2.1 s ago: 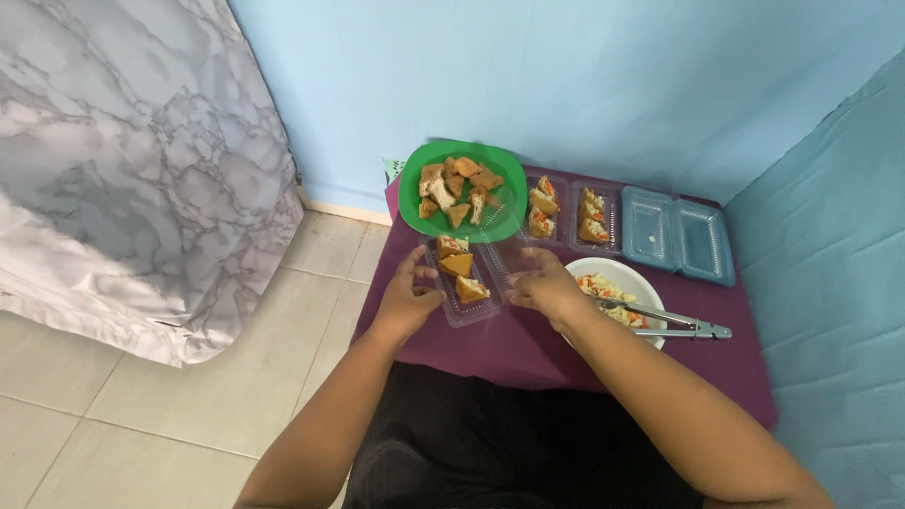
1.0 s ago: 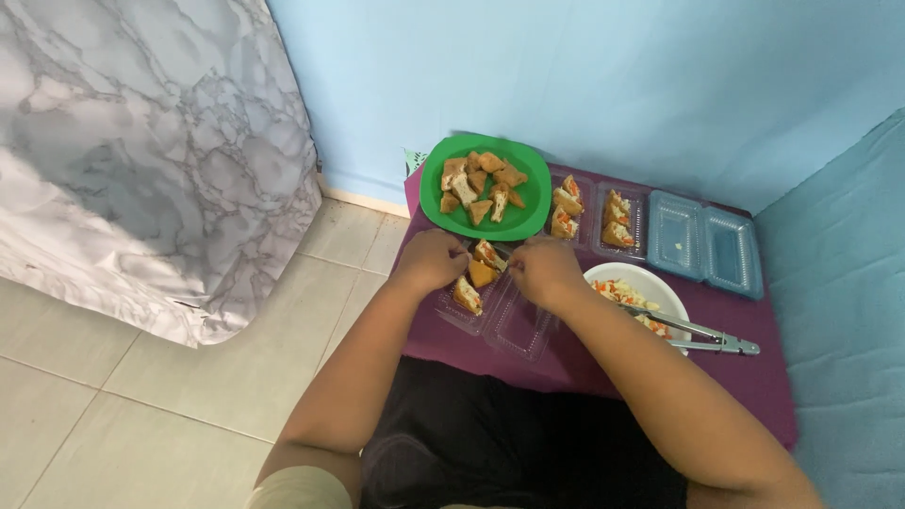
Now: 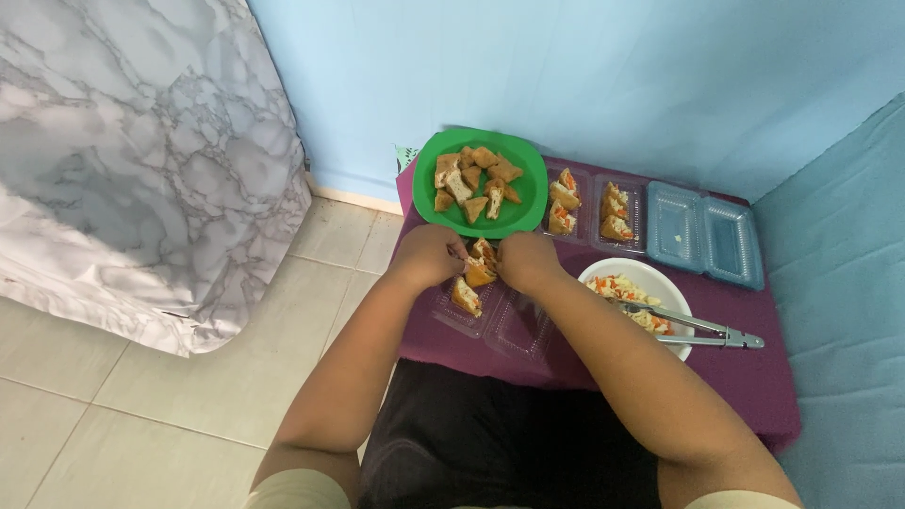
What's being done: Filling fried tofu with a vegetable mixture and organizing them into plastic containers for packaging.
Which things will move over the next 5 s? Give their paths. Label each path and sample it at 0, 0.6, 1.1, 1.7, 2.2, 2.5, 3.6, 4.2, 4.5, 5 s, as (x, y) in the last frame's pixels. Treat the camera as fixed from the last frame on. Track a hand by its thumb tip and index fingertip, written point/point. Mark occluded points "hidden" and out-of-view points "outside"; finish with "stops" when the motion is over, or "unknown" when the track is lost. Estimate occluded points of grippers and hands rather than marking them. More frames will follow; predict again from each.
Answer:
metal tongs: (696, 331) (696, 331) (696, 331) (696, 331) (696, 331) (696, 331) (660, 326) (698, 334) stops
left hand: (460, 270)/(460, 263) (464, 272)/(467, 267) (459, 274)/(465, 270) (460, 277)/(466, 272) (463, 279)/(475, 264) (463, 279)/(476, 267) (455, 267)/(465, 252) (450, 307)/(457, 279) (451, 291)/(457, 266) (453, 296)/(458, 258)
right hand: (501, 260)/(510, 268) (491, 273)/(494, 271) (493, 276)/(488, 269) (492, 271)/(513, 269) (500, 261)/(512, 272) (501, 267)/(511, 276) (648, 333)/(661, 332) (544, 291)/(543, 281) (500, 282)/(510, 278) (497, 275)/(509, 282)

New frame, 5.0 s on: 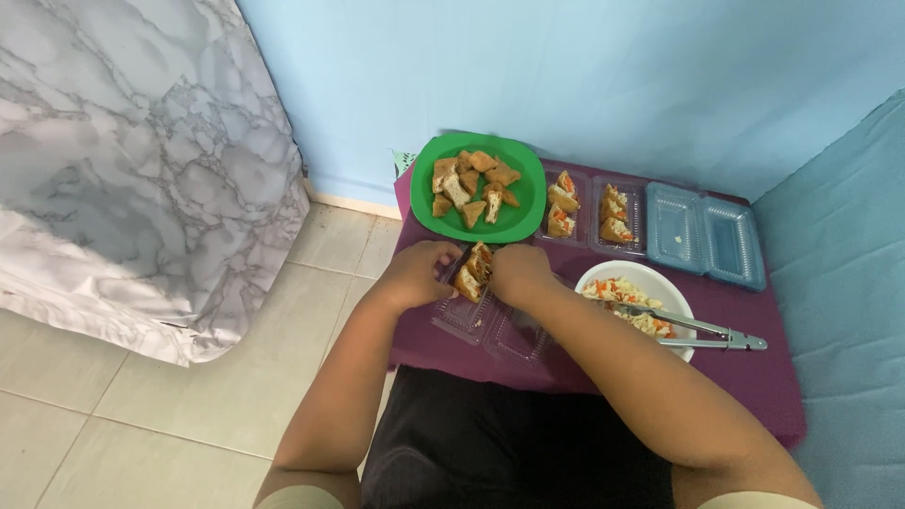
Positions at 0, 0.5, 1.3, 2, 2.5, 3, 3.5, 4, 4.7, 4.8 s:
clear plastic clamshell container: (495, 308) (490, 306) (453, 283) stops
clear container of stuffed tofu: (617, 215) (617, 215) (617, 215) (617, 215) (617, 215) (617, 215) (617, 215) (617, 215) (629, 229) (626, 228)
stack of bluish empty plastic containers: (704, 236) (704, 236) (704, 236) (704, 236) (698, 239) (699, 238) (706, 243) (727, 263) (746, 347) (752, 367)
metal tongs: (696, 332) (696, 332) (653, 325) (675, 339) stops
stuffed fried tofu triangle: (482, 254) (474, 255) (432, 240) (431, 241) stops
stuffed fried tofu triangle: (477, 269) (468, 269) (425, 254) (426, 255) (430, 262) stops
stuffed fried tofu triangle: (468, 286) (460, 286) (418, 270) (419, 272) stops
left hand: (451, 297)/(456, 260) (443, 293)/(451, 267) (397, 282)/(405, 254) (396, 286)/(400, 245) (415, 247)/(395, 179) (532, 273)/(543, 213) (567, 280)/(573, 241) (593, 258)/(597, 248) (609, 264)/(603, 253) (611, 263)/(603, 248)
right hand: (495, 276)/(507, 283) (494, 271)/(509, 276) (656, 316)/(658, 313) (713, 279)/(712, 268) (697, 289)/(697, 263) (714, 268)/(726, 252) (721, 287)/(717, 269) (762, 308)/(736, 285) (764, 414)/(739, 374) (780, 445)/(738, 385)

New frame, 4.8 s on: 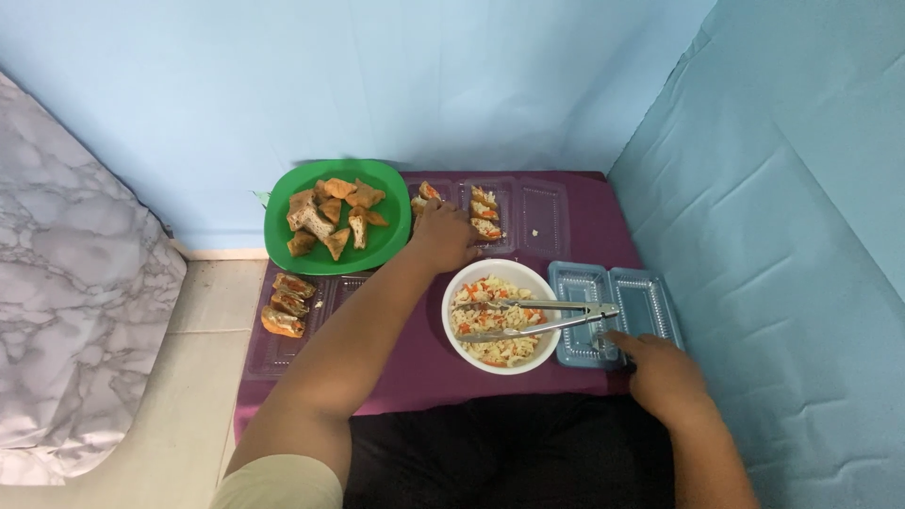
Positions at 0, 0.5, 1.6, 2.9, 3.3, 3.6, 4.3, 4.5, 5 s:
clear plastic clamshell container: (318, 325) (318, 325) (318, 325) (329, 331) (325, 336) (344, 327) (547, 216) stops
stack of bluish empty plastic containers: (614, 315) (620, 345) (626, 340) stops
stuffed fried tofu triangle: (294, 286) (294, 286) (294, 286) (295, 294) (292, 299) (306, 287) (507, 177) (523, 180) (520, 187)
stuffed fried tofu triangle: (288, 303) (288, 303) (288, 303) (288, 313) (285, 321) (299, 310) (507, 194) (522, 193) (522, 196)
stuffed fried tofu triangle: (281, 322) (281, 322) (281, 322) (283, 333) (278, 342) (293, 331) (504, 211) (520, 207) (522, 212)
left hand: (478, 251)/(470, 238) (481, 251)/(463, 241) (453, 245)/(442, 218) (266, 327)/(273, 307) (268, 340)/(272, 313) (275, 317)/(283, 294) (477, 213)/(477, 195) (496, 208)/(496, 194) (502, 218)/(497, 206)
right hand: (652, 380)/(612, 334) (627, 412)/(618, 373) (603, 356)/(604, 346) (385, 325)/(388, 304) (390, 332)/(388, 310) (408, 321)/(404, 299) (608, 204)/(608, 191) (607, 203)/(612, 191) (598, 210)/(595, 203)

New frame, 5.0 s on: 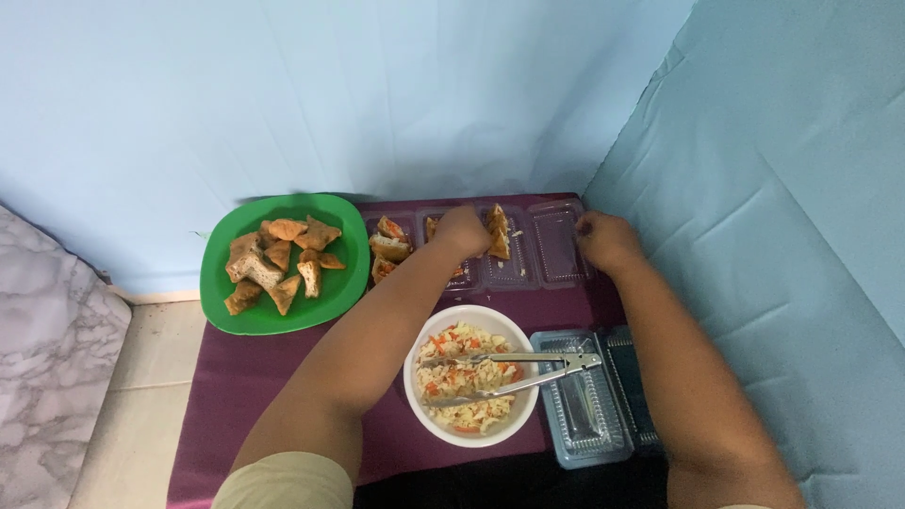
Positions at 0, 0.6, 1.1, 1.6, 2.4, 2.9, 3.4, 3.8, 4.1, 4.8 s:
stuffed fried tofu triangle: (499, 247) (511, 243) (511, 239) stops
left hand: (478, 251)/(474, 236) (488, 245)/(485, 238) (488, 234)/(481, 213) (486, 263)/(485, 269) (496, 256)/(497, 256) (498, 253)/(495, 257) (496, 254)/(495, 254) (498, 254)/(497, 253) (494, 257)/(492, 258) (494, 277)/(495, 261)
right hand: (585, 241)/(582, 231) (534, 287)/(544, 268) (530, 280)/(532, 273) (531, 272)/(532, 266) (535, 293)/(534, 285) (529, 318)/(530, 267) (540, 303)/(534, 273) (540, 283)/(532, 272) (539, 277)/(532, 274) (554, 261)/(552, 256)

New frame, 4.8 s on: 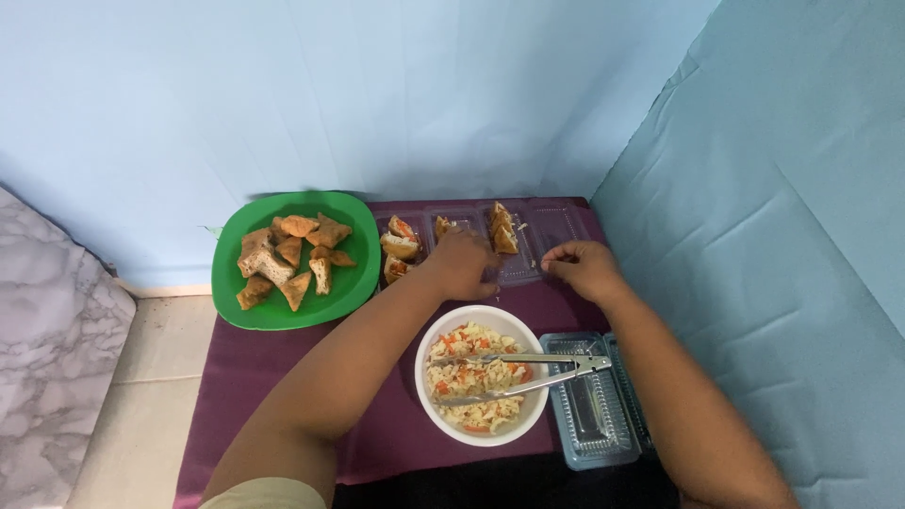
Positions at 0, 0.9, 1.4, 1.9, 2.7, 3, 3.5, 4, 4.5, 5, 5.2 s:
clear plastic clamshell container: (534, 243) (526, 245) (528, 248) (511, 250) stops
left hand: (493, 284)/(493, 268) (438, 252)/(437, 251) (422, 298)/(423, 285) (427, 297)/(424, 293) (427, 295)/(425, 290) (429, 297)/(426, 286) (427, 296)/(425, 280) (429, 296)/(425, 280) (399, 270)/(400, 260) (247, 265)/(227, 244) (208, 279)/(158, 258)
right hand: (552, 268)/(549, 264) (529, 272)/(524, 272) (531, 270)/(527, 264) (545, 258)/(538, 257) (537, 267)/(539, 264) (519, 320)/(512, 319) (528, 238)/(524, 227) (546, 220)/(543, 221) (503, 332)/(502, 329) (385, 281)/(394, 250) (329, 292)/(362, 253)

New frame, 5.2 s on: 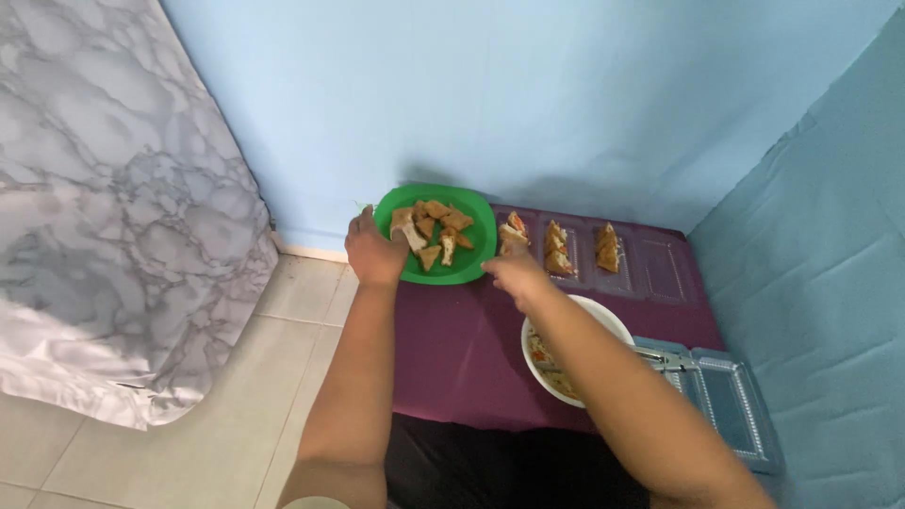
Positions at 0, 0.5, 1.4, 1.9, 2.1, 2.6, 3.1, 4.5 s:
clear plastic clamshell container: (632, 263) (632, 263) (632, 263) (632, 263) (632, 263) (632, 263) (586, 273) (536, 259)
clear container of stuffed tofu: (515, 238) (515, 238) (515, 238) (515, 238) (521, 261) (517, 260) (464, 245) (419, 231)
clear container of stuffed tofu: (560, 250) (560, 250) (560, 250) (560, 250) (560, 250) (566, 271) (511, 259) (463, 235)
green plate of fried tofu: (434, 235) (442, 236) (534, 282) (664, 320) (691, 333) (684, 338) (691, 329) (648, 289)
stuffed fried tofu triangle: (607, 233) (607, 233) hidden hidden hidden hidden (561, 246) (515, 229)
stuffed fried tofu triangle: (607, 246) (607, 246) hidden hidden hidden hidden (561, 259) (512, 241)
stuffed fried tofu triangle: (607, 260) (607, 260) hidden hidden hidden hidden (557, 272) (508, 254)
left hand: (398, 232)/(370, 208) (384, 251)/(374, 244) (461, 283)/(456, 262) (485, 264)/(475, 255) (496, 268)/(485, 261) (488, 271)/(491, 277) (425, 254)/(435, 265) (473, 285)/(480, 268)
right hand: (480, 265)/(504, 244) (467, 268)/(483, 269) (604, 310)/(621, 293) (752, 375)/(765, 358) (780, 393)/(797, 377) (775, 396)/(779, 373) (771, 381)/(777, 360) (694, 308)/(714, 304)

